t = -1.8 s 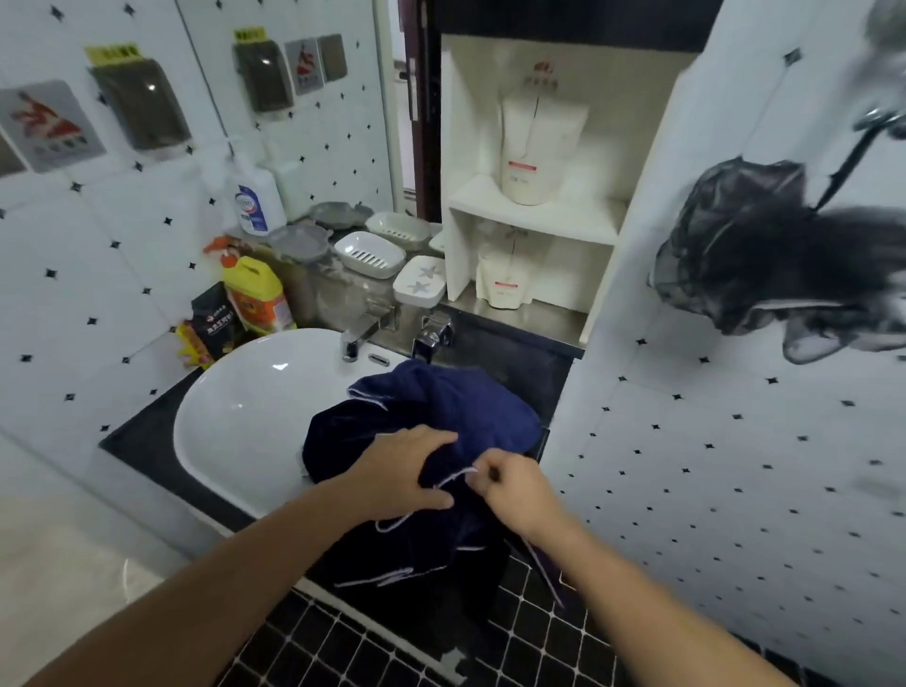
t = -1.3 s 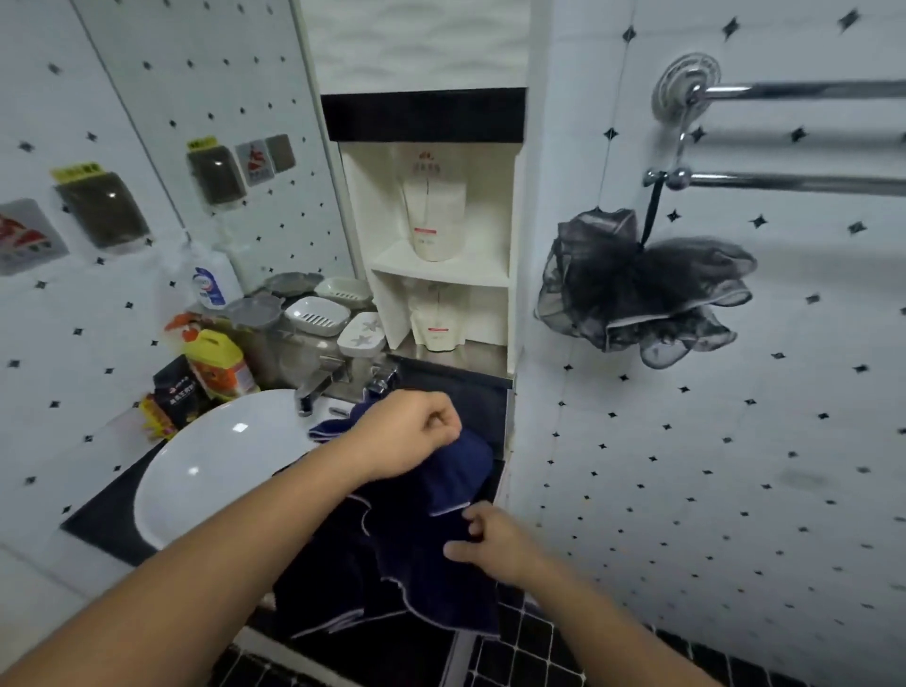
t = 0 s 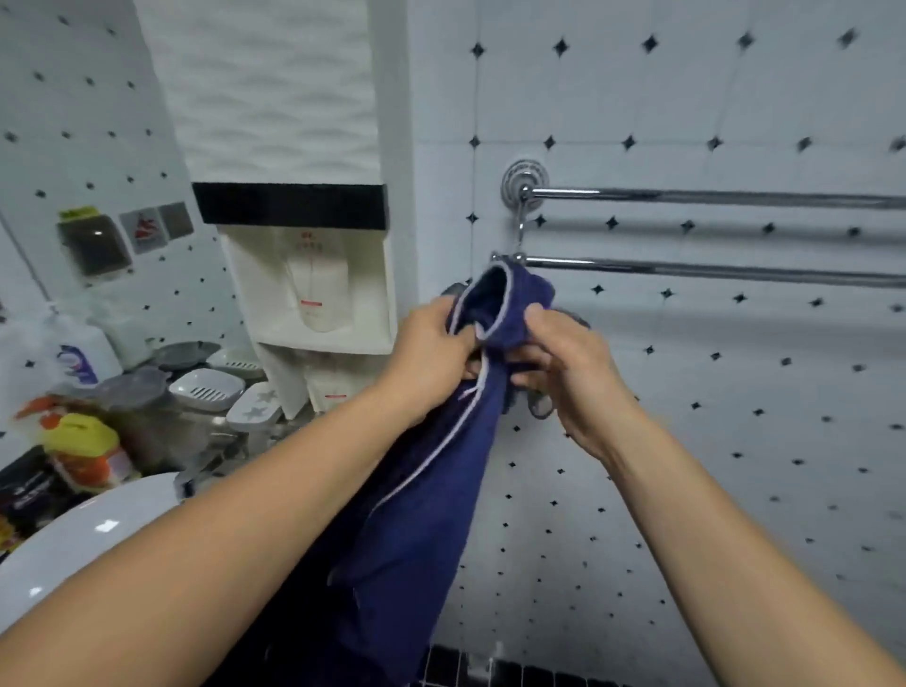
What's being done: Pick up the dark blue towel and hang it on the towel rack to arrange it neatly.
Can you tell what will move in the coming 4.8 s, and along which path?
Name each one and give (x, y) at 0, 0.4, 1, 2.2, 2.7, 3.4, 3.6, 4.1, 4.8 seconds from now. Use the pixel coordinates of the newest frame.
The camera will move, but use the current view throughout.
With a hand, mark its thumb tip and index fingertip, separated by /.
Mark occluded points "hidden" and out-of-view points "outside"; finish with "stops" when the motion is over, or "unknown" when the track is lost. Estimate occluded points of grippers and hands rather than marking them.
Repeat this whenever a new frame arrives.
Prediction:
dark blue towel: (411, 510) (669, 514) (813, 556) (728, 505) (781, 490) (862, 484) (876, 466) (832, 453) (839, 463)
left hand: (476, 337)/(487, 332) (730, 210)/(738, 220) (667, 339)/(655, 357) (807, 368)/(817, 379) (713, 410)/(729, 412) (820, 329)/(830, 365) (825, 342)/(835, 366) (803, 346)/(810, 353) (794, 335)/(814, 348)
right hand: (520, 312)/(502, 320) (753, 378)/(743, 378) outside (764, 397)/(776, 351) (870, 300)/(881, 312) (828, 381)/(833, 359) (850, 349)/(844, 346) (820, 341)/(831, 345) (823, 341)/(829, 348)

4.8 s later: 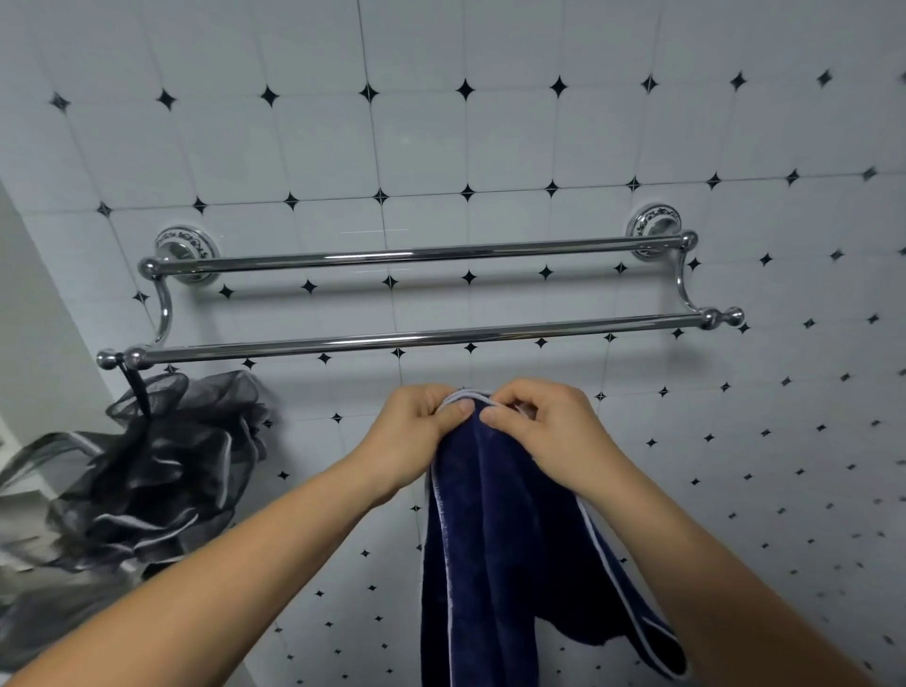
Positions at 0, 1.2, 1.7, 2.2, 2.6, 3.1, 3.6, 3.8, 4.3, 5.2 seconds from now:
dark blue towel: (503, 552) (464, 543) (453, 555) (452, 595) (455, 578) (470, 575) (502, 575) (497, 518) (473, 416) (445, 318)
left hand: (465, 401)/(485, 413) (345, 395)/(358, 409) (356, 394)/(366, 400) (362, 402)/(368, 411) (365, 406)/(371, 415) (351, 410)/(354, 425) (367, 418)/(372, 434) (375, 398)/(385, 413) (365, 341)/(369, 342) (313, 271)/(304, 242)
right hand: (481, 408)/(486, 416) (594, 468)/(623, 457) (561, 506)/(576, 505) (532, 558)/(564, 535) (584, 563)/(609, 546) (604, 489)/(623, 501) (623, 446)/(635, 445) (627, 401)/(624, 410) (588, 329)/(591, 317) (629, 207)/(584, 205)

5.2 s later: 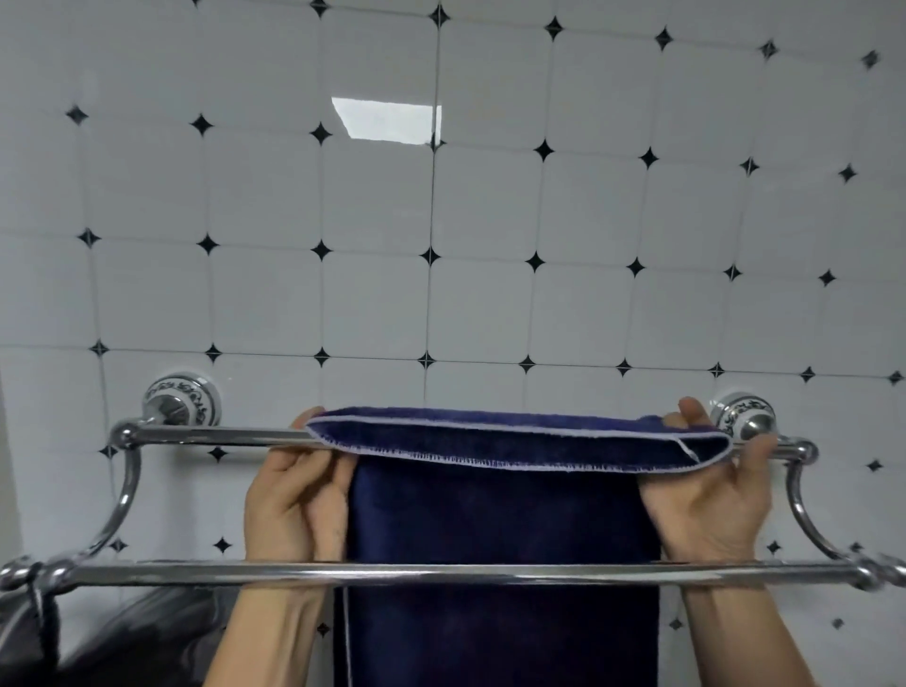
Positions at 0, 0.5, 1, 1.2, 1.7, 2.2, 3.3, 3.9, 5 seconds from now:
dark blue towel: (503, 538) (503, 532) (513, 546) (510, 598) (496, 643) (502, 621) (508, 624) (512, 663) outside
left hand: (333, 447)/(329, 415) (359, 426)/(330, 409) (352, 433)/(361, 468) (353, 445)/(362, 478) (343, 651)/outside outside outside outside/(342, 673) (338, 454)/(327, 490)
right hand: (746, 417)/(676, 398) (675, 428)/(695, 445) (698, 438)/(671, 491) (677, 459)/(674, 503) (656, 655)/outside outside outside (671, 657)/(661, 642) (686, 476)/(702, 457)

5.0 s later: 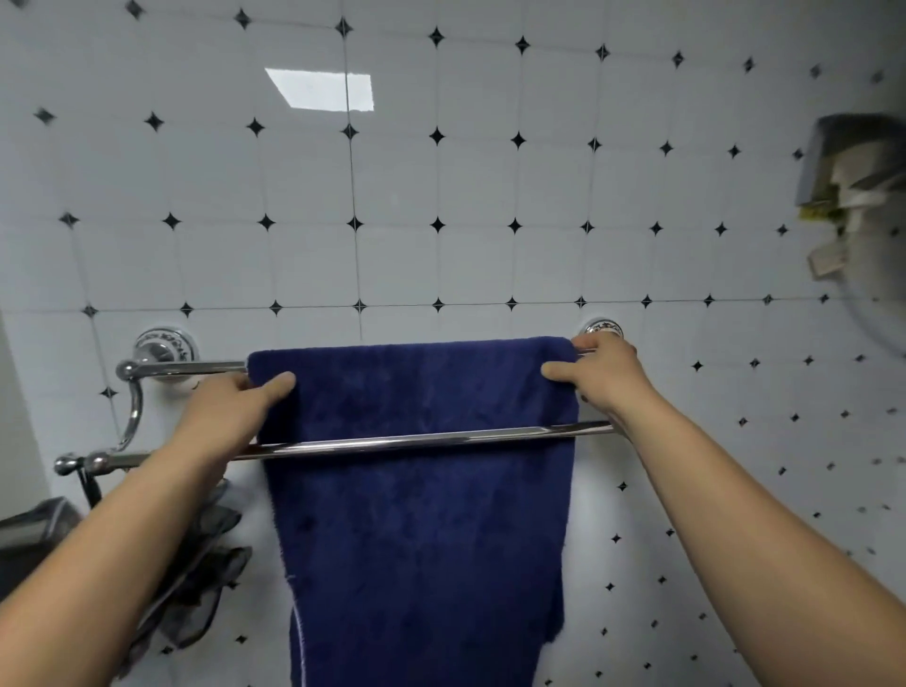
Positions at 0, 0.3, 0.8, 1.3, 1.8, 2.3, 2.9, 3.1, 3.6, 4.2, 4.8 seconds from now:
dark blue towel: (422, 510) (427, 518) (430, 512) (438, 504) (431, 516) (440, 518) (431, 515) (433, 516) (440, 528) (434, 504) (452, 515)
left hand: (294, 372)/(288, 398) (303, 395)/(300, 389) (285, 403)/(300, 374) (273, 355)/(290, 359) (283, 337)/(271, 359) (304, 393)/(287, 386) (302, 381)/(281, 380) (317, 390)/(295, 384) (321, 393)/(299, 398) (294, 332)/(269, 336) (326, 366)/(322, 360)
right hand: (542, 372)/(559, 361) (571, 416)/(586, 398) (566, 338)/(565, 326) (573, 323)/(570, 328) (567, 377)/(571, 372) (571, 406)/(569, 393) (630, 428)/(591, 459) (611, 447)/(593, 434) (569, 481)/(573, 482) (610, 338)/(594, 342) (582, 393)/(593, 391)

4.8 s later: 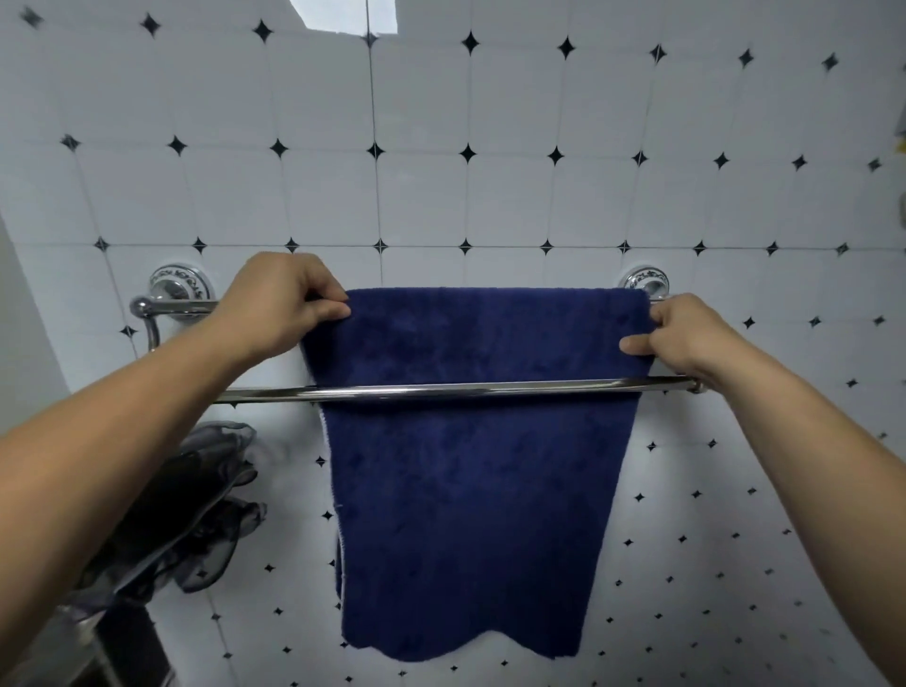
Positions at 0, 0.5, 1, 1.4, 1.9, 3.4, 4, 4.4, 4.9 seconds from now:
dark blue towel: (474, 467) (474, 468) (469, 456) (475, 472) (459, 447) (461, 446) (468, 454) (477, 455) (482, 473)
left hand: (345, 309)/(340, 302) (315, 273)/(284, 306) (325, 268)/(307, 284) (336, 293)/(331, 307) (318, 297)/(335, 316) (324, 290)/(292, 305) (330, 294)/(324, 287) (326, 339)/(314, 306) (356, 317)/(357, 281)
right hand: (620, 348)/(632, 346) (640, 309)/(664, 302) (632, 279)/(622, 291) (521, 292)/(520, 281) (355, 254)/(353, 253) (651, 284)/(642, 282) (641, 296)/(648, 299) (638, 335)/(652, 314) (603, 326)/(602, 302)

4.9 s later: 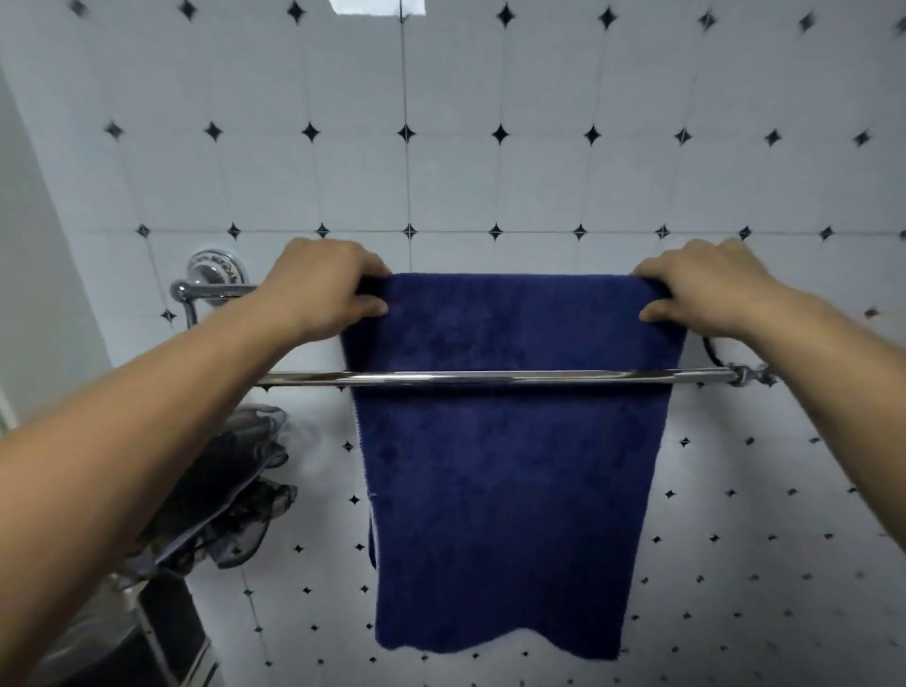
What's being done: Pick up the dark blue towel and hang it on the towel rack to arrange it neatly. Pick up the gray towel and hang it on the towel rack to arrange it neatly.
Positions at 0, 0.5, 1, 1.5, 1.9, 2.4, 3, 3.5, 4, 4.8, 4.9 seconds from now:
dark blue towel: (510, 460) (505, 440) (502, 432) (501, 419) (498, 419) (501, 414) (481, 453) stops
left hand: (386, 300)/(387, 265) (301, 329)/(320, 290) (410, 426)/(399, 412) (426, 550)/(416, 525) (398, 567)/(395, 558) (386, 616)/(389, 601) outside outside outside outside outside
right hand: (639, 313)/(639, 288) (716, 303)/(726, 285) (604, 445)/(606, 420) (576, 569)/(568, 513) (584, 587)/(589, 561) (573, 615)/(582, 586) outside outside outside outside outside

